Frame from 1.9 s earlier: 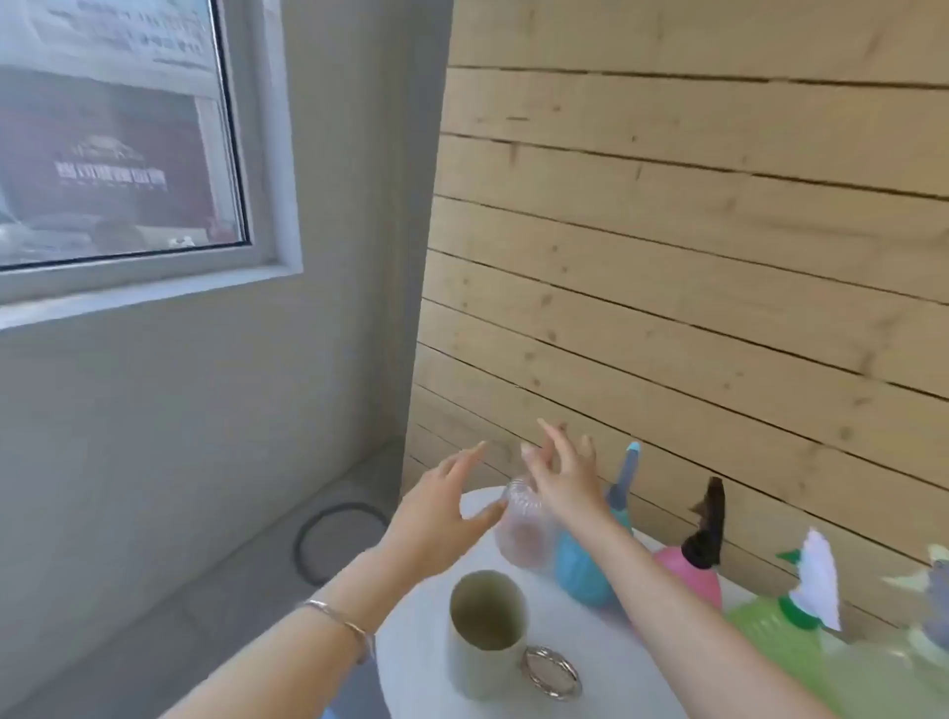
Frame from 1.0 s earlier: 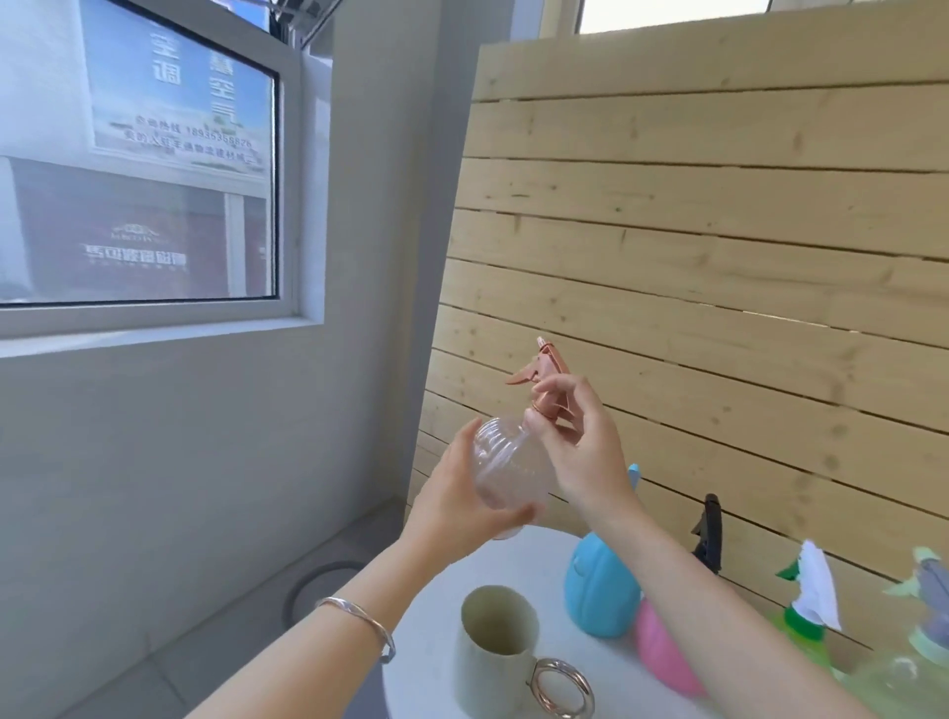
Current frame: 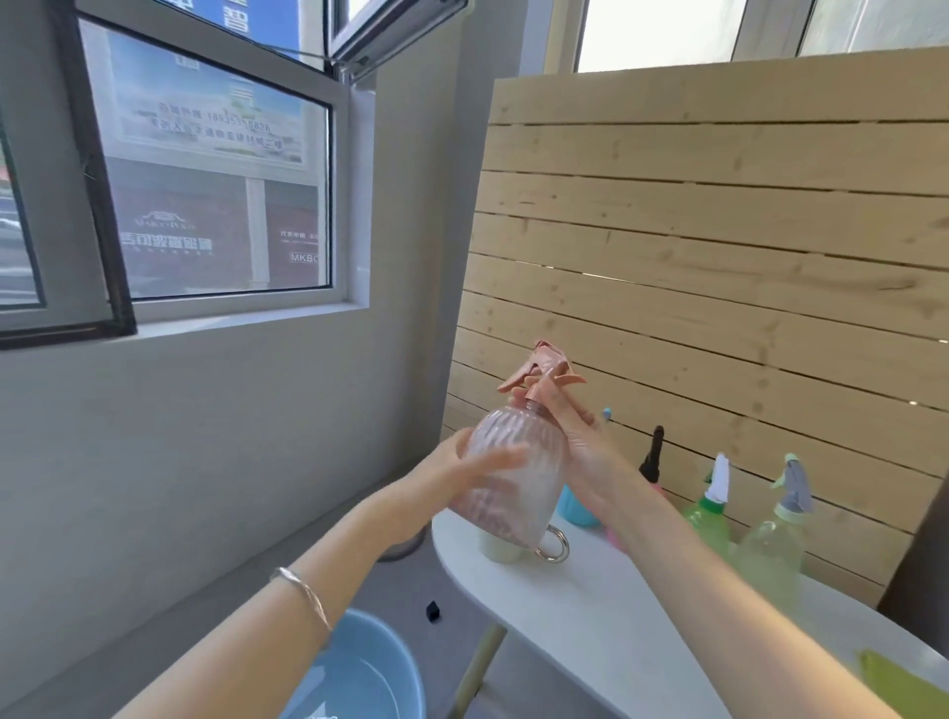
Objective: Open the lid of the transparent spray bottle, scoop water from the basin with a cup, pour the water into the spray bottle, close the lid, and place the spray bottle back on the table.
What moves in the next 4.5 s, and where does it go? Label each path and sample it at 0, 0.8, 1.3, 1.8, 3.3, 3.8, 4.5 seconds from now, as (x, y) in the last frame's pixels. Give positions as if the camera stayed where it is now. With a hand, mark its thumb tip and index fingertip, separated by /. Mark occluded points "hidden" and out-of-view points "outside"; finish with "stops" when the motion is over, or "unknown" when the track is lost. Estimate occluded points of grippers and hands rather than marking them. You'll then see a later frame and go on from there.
clear ribbed spray bottle: (513, 473) (488, 491) (494, 534) (546, 542) (433, 549) (387, 552) (242, 679)
salmon pink trigger spray lid with tube: (543, 369) (546, 374) (666, 375) (649, 495) (632, 596) (632, 596) hidden
cream mug with metal ring handle: (503, 544) (503, 544) (503, 544) (503, 544) (503, 544) (474, 506) (326, 666)
left hand: (536, 466)/(522, 442) (478, 465)/(514, 478) (507, 544)/(502, 505) (569, 570)/(533, 500) (460, 576)/(425, 514) (416, 578)/(383, 522) (271, 684)/(237, 646)
right hand: (536, 384)/(522, 394) (551, 392)/(518, 393) (653, 379)/(643, 379) (636, 513)/(645, 505) (532, 502)/(547, 510) (496, 496)/(499, 496) (339, 644)/(340, 630)

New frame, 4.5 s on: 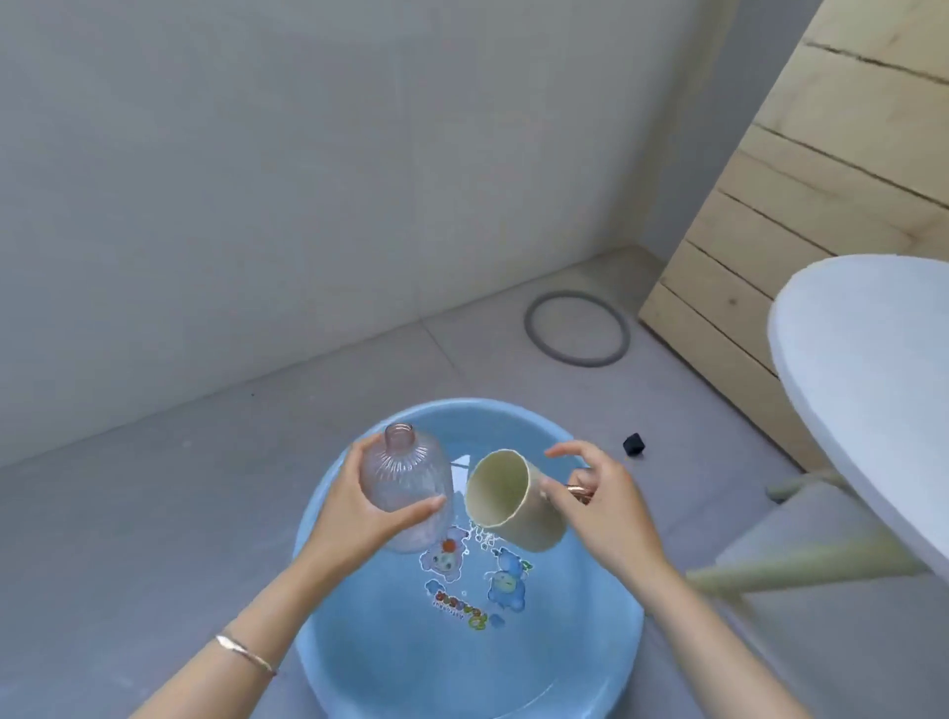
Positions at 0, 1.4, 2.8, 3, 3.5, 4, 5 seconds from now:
clear ribbed spray bottle: (406, 483) (411, 537) (440, 538) stops
cream mug with metal ring handle: (516, 500) (493, 551) (455, 527) (455, 527) (449, 526) (443, 524) (434, 517)
left hand: (445, 511)/(401, 438) (443, 576)/(413, 498) (471, 585)/(436, 494) stops
right hand: (541, 483)/(546, 466) (547, 539)/(558, 531) (540, 499)/(557, 488) (534, 497)/(559, 501) (530, 492)/(566, 505) (526, 491)/(560, 500) (521, 488)/(546, 489)

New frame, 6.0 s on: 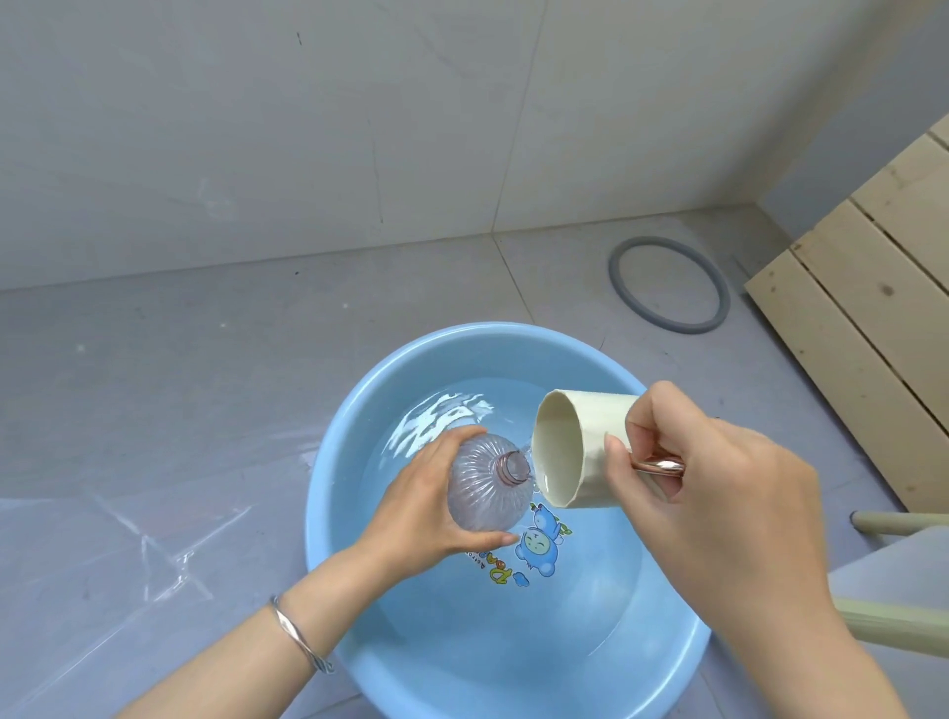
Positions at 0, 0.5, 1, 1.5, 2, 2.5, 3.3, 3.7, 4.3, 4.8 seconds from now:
clear ribbed spray bottle: (489, 483) (484, 483) (468, 464) (467, 466) (468, 471) (465, 468) (473, 463) (474, 464) stops
cream mug with metal ring handle: (598, 449) (595, 446) (584, 508) (542, 536) (572, 496) (553, 504) (585, 458) (577, 466) (581, 467) (586, 468)
left hand: (517, 544)/(489, 431) (512, 541)/(483, 432) (502, 519)/(468, 415) (502, 521)/(468, 415) (501, 524)/(467, 421) (500, 523)/(465, 419) (511, 516)/(473, 414) stops
right hand: (627, 455)/(654, 461) (612, 439)/(661, 451) (597, 485)/(623, 497) (572, 508)/(596, 546) (565, 491)/(589, 531) (565, 504)/(595, 551) (669, 474)/(712, 543) (653, 468)/(674, 525) (648, 464)/(671, 515) (646, 466)/(672, 515)

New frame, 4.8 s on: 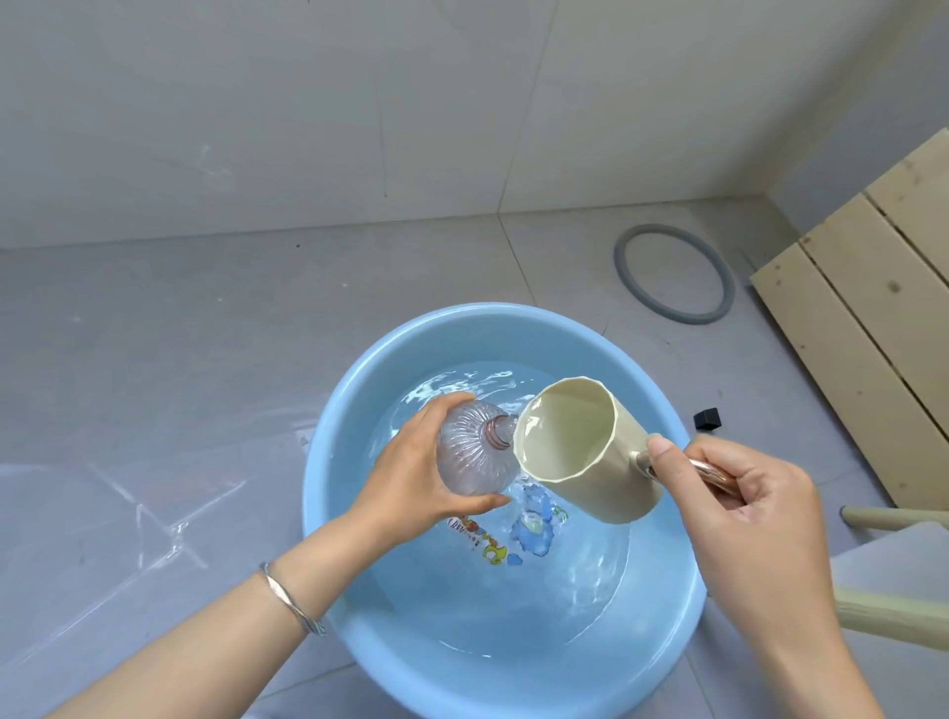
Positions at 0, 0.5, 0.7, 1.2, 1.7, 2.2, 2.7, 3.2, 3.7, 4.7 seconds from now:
cream mug with metal ring handle: (589, 449) (599, 446) (603, 440) (608, 433) (604, 425) (602, 410) (588, 396) (637, 462) (586, 507) (600, 444)
right hand: (650, 448)/(672, 500) (655, 446)/(704, 493) (654, 440)/(705, 488) (654, 437)/(701, 505) (625, 427)/(680, 495) (608, 417)/(651, 482) (590, 429)/(617, 484) (645, 461)/(679, 513) (580, 506)/(600, 536) (676, 451)/(732, 528)

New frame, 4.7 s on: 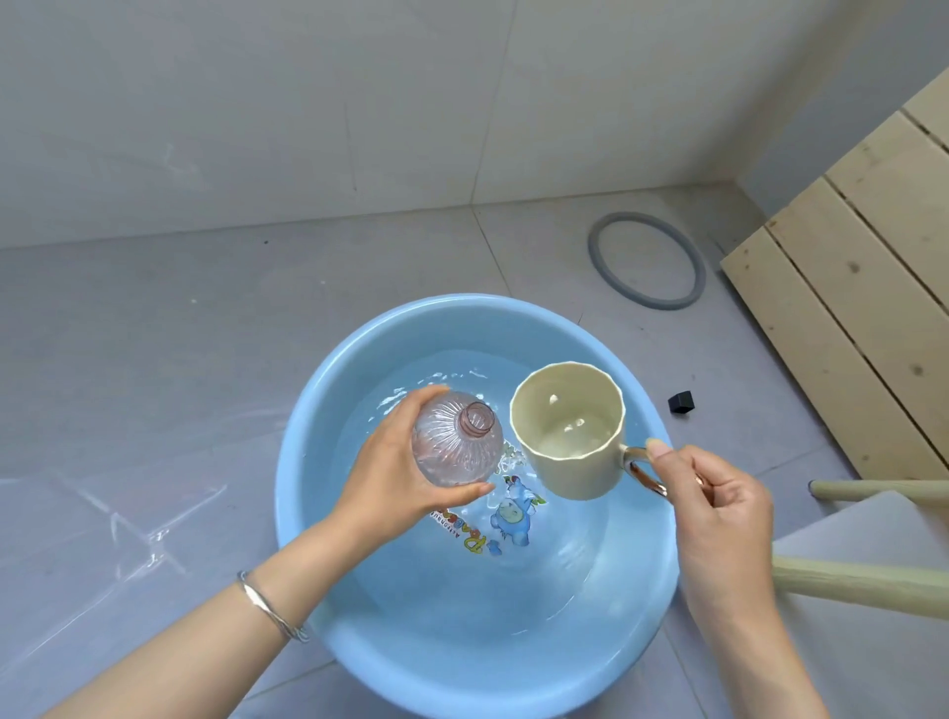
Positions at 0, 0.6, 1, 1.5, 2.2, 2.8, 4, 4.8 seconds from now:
clear ribbed spray bottle: (457, 440) (455, 442) (454, 442) (455, 442) (456, 446) (458, 446) (451, 428) outside
cream mug with metal ring handle: (569, 430) (552, 426) (550, 425) (568, 417) (590, 402) (583, 395) (603, 428) hidden
right hand: (642, 433)/(696, 506) (614, 429)/(657, 484) (607, 425)/(641, 486) (634, 418)/(653, 462) (640, 402)/(677, 476) (626, 399)/(673, 473) (596, 473)/(609, 509) unknown

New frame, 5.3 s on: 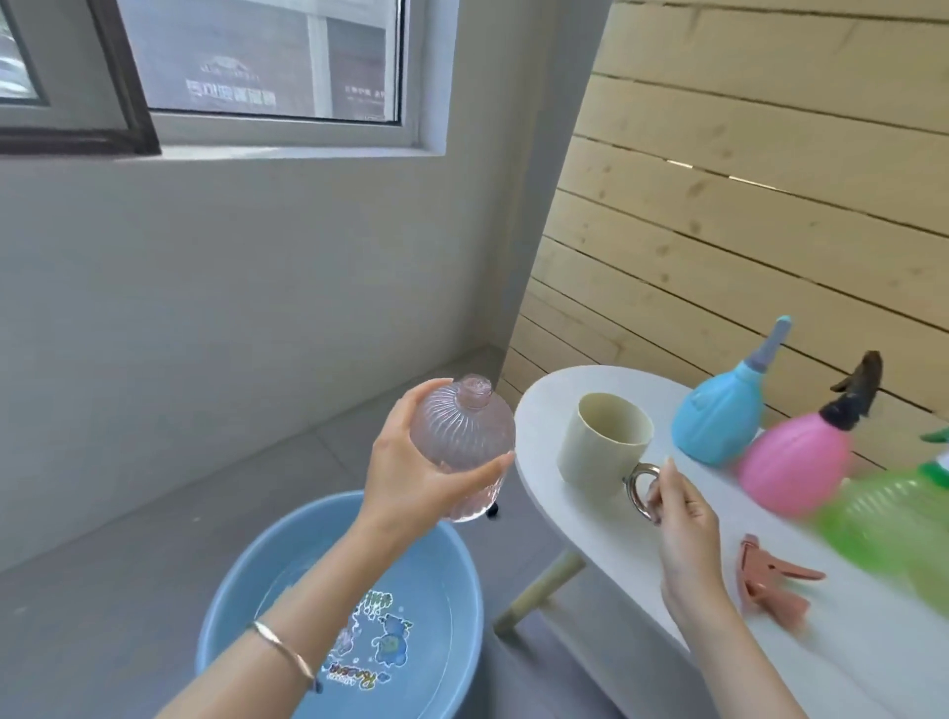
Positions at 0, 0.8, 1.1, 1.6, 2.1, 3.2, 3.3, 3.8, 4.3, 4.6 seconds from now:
clear ribbed spray bottle: (463, 443) (673, 526) (755, 566) (781, 593) (780, 605) (771, 606) stops
salmon pink trigger spray lid with tube: (770, 583) (770, 583) (770, 583) (802, 572) outside outside outside outside (840, 504) (814, 507)
cream mug with metal ring handle: (603, 443) (618, 461) stops
left hand: (512, 465)/(461, 383) (732, 567)/(669, 460) (827, 619)/(745, 496) (857, 648)/(768, 522) (850, 658)/(770, 531) (834, 658)/(753, 533) (836, 660)/(753, 534) (838, 660)/(753, 533) (829, 659)/(750, 534) (828, 657)/(749, 533)
right hand: (667, 459)/(660, 504) (769, 539)/(788, 507) (785, 604)/(826, 588) (808, 589)/(817, 585) outside outside outside outside (837, 555)/(832, 522) (820, 560)/(800, 523)

